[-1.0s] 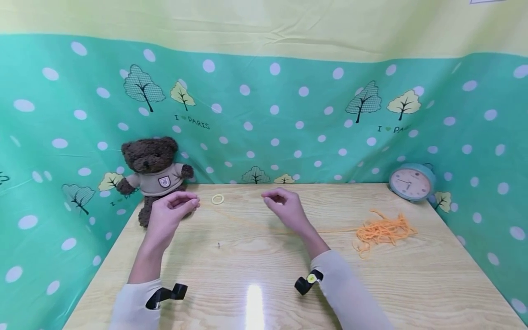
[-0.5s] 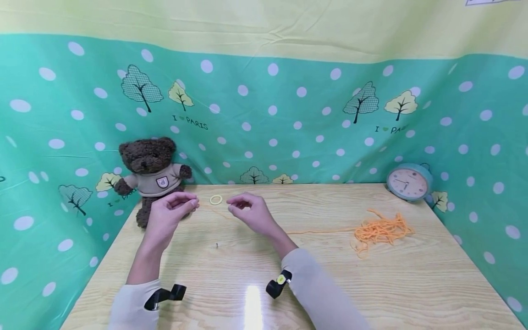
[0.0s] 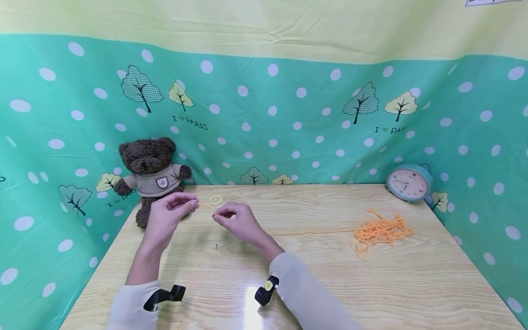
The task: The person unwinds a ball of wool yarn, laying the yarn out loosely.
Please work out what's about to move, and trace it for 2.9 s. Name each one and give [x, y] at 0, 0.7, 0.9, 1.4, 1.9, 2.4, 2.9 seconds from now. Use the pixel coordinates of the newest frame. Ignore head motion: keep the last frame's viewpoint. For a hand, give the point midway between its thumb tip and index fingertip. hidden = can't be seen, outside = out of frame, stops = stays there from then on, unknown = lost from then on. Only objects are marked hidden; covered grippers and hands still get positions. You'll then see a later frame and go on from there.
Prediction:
right hand: [208, 219] [228, 205] [242, 201] [287, 195] [330, 194] [372, 194] [400, 206]

